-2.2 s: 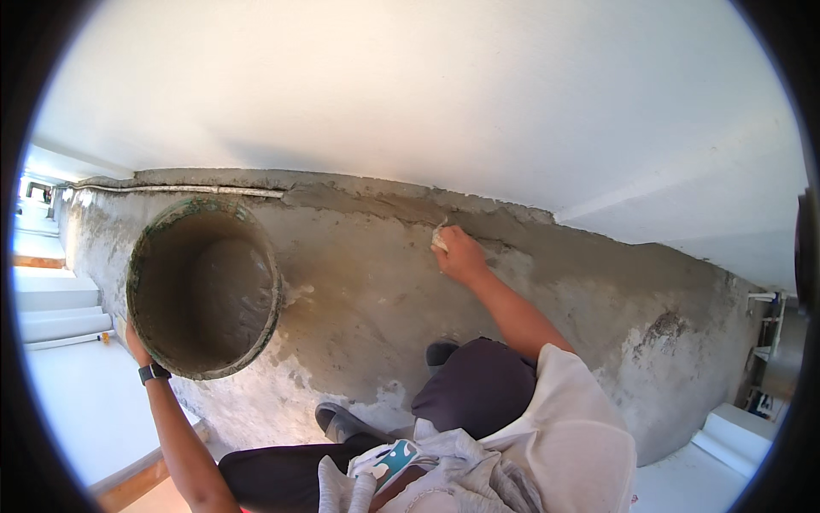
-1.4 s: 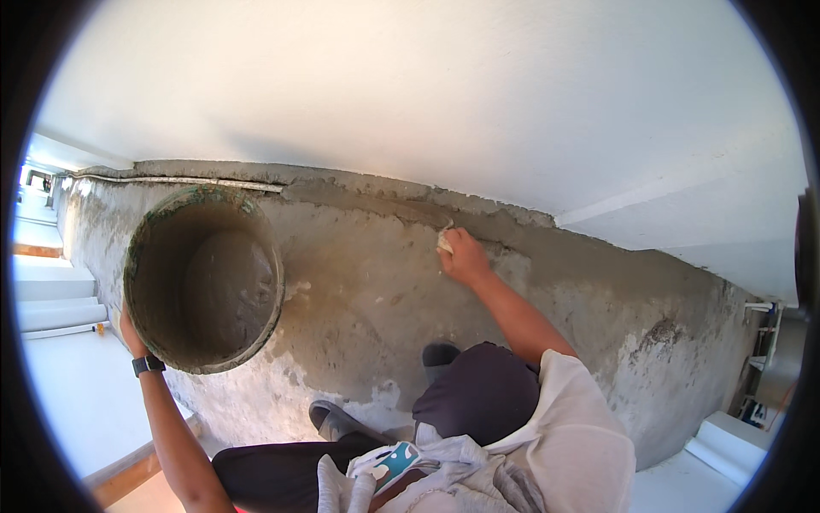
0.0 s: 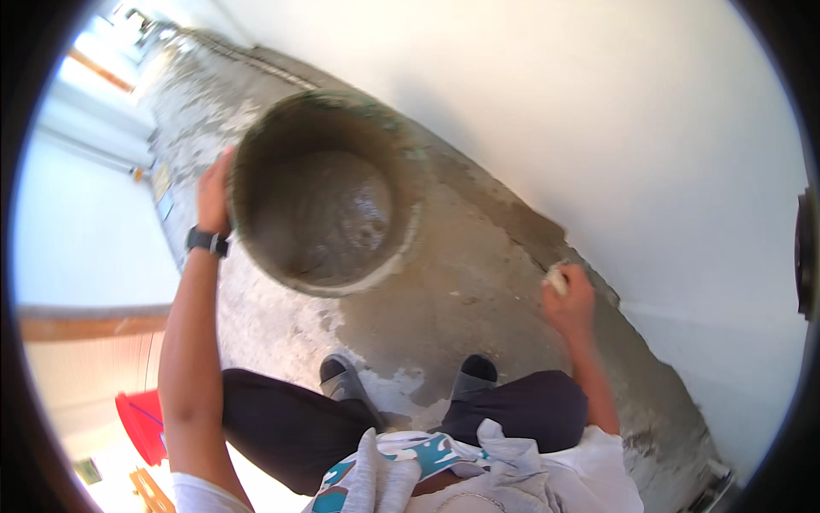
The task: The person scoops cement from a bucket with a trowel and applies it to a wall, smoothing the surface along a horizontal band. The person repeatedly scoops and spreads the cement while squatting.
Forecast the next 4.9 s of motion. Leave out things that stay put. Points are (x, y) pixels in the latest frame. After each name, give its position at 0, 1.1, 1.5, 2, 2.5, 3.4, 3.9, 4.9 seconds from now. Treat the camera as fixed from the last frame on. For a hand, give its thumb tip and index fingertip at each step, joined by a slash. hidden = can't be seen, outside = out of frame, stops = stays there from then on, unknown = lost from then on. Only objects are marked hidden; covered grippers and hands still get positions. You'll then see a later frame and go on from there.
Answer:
cement-coated green bucket: (328, 194) (336, 190) (337, 188) (322, 192) (299, 206) (326, 197) (316, 195) (317, 195)
pointed trowel with pale handle: (547, 249) (374, 226) (499, 198) (539, 241) (543, 250) (542, 263) (567, 297) (599, 333)
left hand: (230, 158)/(235, 151) (247, 134)/(264, 147) (236, 139)/(249, 146) (219, 150)/(236, 150) (206, 172)/(222, 173) (246, 144)/(251, 185) (231, 145)/(244, 158) (233, 130)/(249, 139)
right hand: (543, 282)/(555, 266) (403, 209)/(412, 198) (549, 208)/(556, 208) (539, 270)/(550, 257) (540, 277)/(550, 267) (533, 279)/(541, 290) (560, 310)/(563, 320) (592, 346)/(584, 357)

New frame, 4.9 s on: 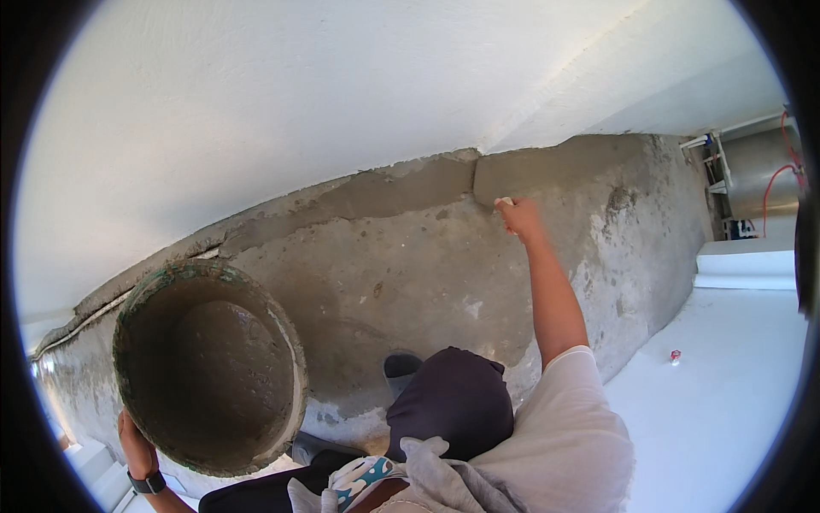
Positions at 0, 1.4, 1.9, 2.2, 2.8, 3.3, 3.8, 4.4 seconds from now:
pointed trowel with pale handle: (492, 186) (431, 200) (482, 181) (491, 181) (513, 186) (445, 197) (395, 206) (405, 204)
right hand: (499, 199)/(503, 212) (442, 217)/(456, 222) (493, 199)/(505, 194) (498, 194)/(509, 196) (517, 201)/(524, 212) (455, 212)/(468, 220) (401, 225)/(418, 229) (411, 231)/(427, 231)

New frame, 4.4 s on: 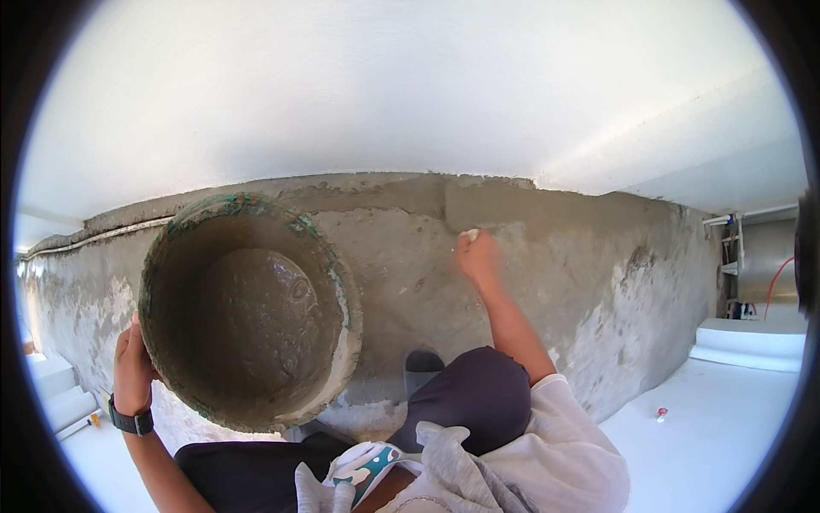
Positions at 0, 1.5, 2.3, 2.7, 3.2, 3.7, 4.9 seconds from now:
cement-coated green bucket: (250, 313) (246, 313) (244, 316) (242, 319) (240, 319) (237, 314) (229, 316)
pointed trowel with pale handle: (463, 213) (479, 205) (465, 189) (466, 191) (449, 190) (427, 211) (526, 212)
left hand: (131, 313)/(156, 331) (136, 331)/(140, 316) (131, 327)/(148, 325) (133, 339)/(135, 321) stops
right hand: (463, 239)/(475, 243) (472, 227)/(484, 231) (478, 211)/(484, 196) (475, 213)/(481, 198) (457, 214)/(463, 200) (434, 223)/(446, 235) (532, 226)/(531, 238)

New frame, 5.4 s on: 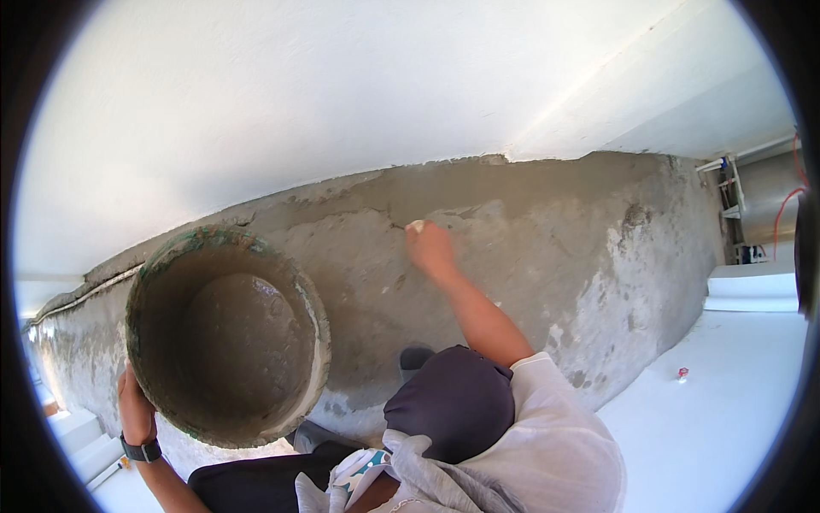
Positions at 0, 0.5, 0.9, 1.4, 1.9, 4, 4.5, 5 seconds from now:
pointed trowel with pale handle: (407, 210) (403, 205) (399, 201) (408, 204) (452, 213) (357, 214) (345, 209) (377, 213)
left hand: (144, 377)/(137, 352) (139, 367)/(144, 353) (132, 364)/(152, 366) (130, 357)/(156, 372) (130, 357)/(154, 366) stops
right hand: (408, 228)/(420, 233) (405, 223)/(418, 227) (396, 220)/(409, 225) (405, 223)/(417, 227) (458, 252)/(470, 240) (359, 246)/(368, 232) (362, 237)/(367, 224) (402, 221)/(408, 207)

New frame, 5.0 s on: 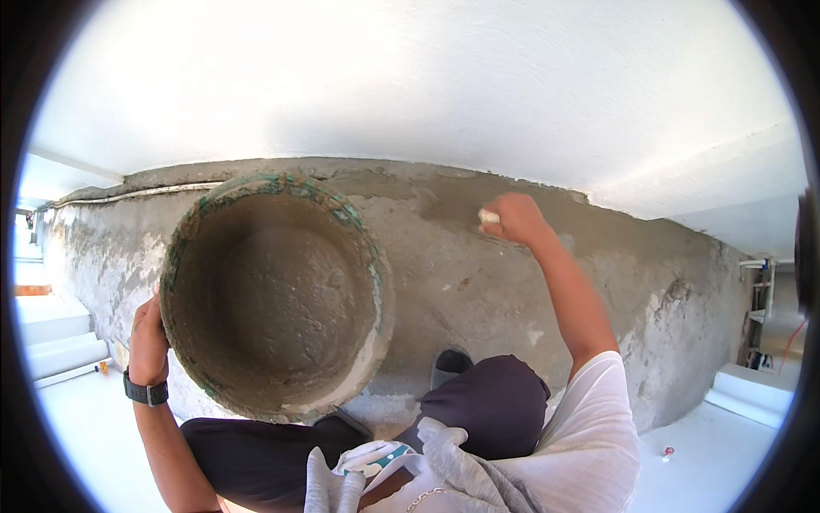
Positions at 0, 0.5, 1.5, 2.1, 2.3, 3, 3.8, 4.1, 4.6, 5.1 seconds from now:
cement-coated green bucket: (277, 298) (278, 298) (277, 295) (272, 294) (271, 294) (267, 295) (280, 282) (271, 294) (151, 272) (129, 244)
pointed trowel with pale handle: (459, 212) (451, 193) (441, 202) (447, 205) (436, 199) (599, 238) (505, 177) (296, 236) (215, 234) (143, 202)
left hand: (156, 286)/(183, 294) (156, 287)/(182, 295) (154, 281)/(180, 296) (154, 286)/(178, 292) (154, 288)/(177, 294) (153, 291)/(175, 293) (159, 253)/(189, 273) (188, 219)/(223, 241) (131, 218)/(153, 222) (96, 239)/(106, 238)
right hand: (481, 227)/(490, 216) (470, 211)/(482, 209) (452, 216)/(466, 224) (469, 221)/(482, 235) (456, 213)/(468, 225) (598, 247)/(600, 262) (547, 222)/(563, 220) (334, 267)/(354, 231) (210, 250)/(227, 224) (150, 217)/(153, 205)

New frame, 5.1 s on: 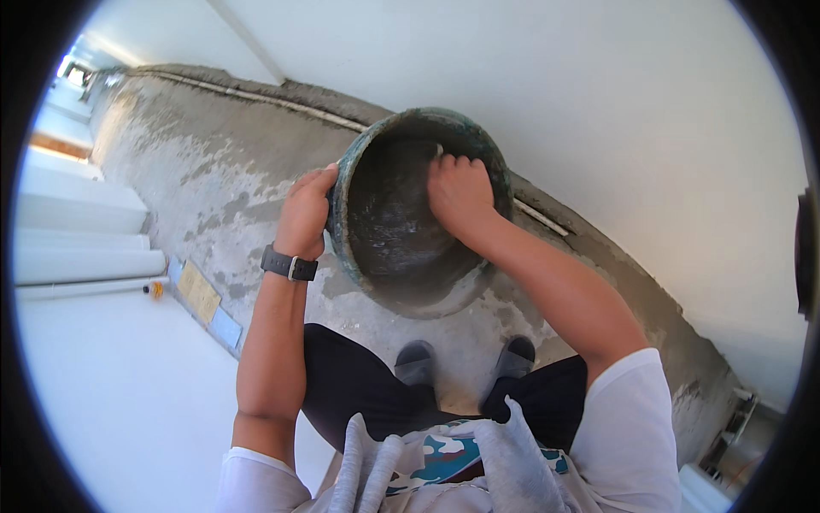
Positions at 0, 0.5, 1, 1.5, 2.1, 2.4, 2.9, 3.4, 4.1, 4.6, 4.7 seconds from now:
cement-coated green bucket: (416, 213) (417, 198) (413, 192) (407, 192) (413, 198) (423, 201) (426, 210) (417, 203) (386, 200) (408, 204) (413, 205)
pointed trowel with pale handle: (428, 160) (397, 237) (447, 208) (571, 214) (564, 232) (547, 184) (436, 199) (421, 244) (532, 204) (559, 186) (526, 187)
left hand: (329, 166)/(346, 174) (316, 170)/(338, 174) (315, 152)/(334, 154) (311, 144)/(330, 148) (319, 144)/(340, 154) (335, 145)/(352, 160) (358, 150)/(372, 162) (324, 155)/(341, 162) (282, 159)/(302, 169) (306, 159)/(320, 175) (317, 157)/(330, 173)
right hand: (439, 188)/(446, 175) (422, 237)/(426, 233) (472, 199)/(489, 205) (592, 231)/(600, 238) (571, 258)/(581, 246) (570, 229)/(575, 210) (452, 254)/(455, 245) (459, 242)/(473, 234) (541, 228)/(549, 219) (568, 228)/(576, 218) (556, 228)/(562, 213)

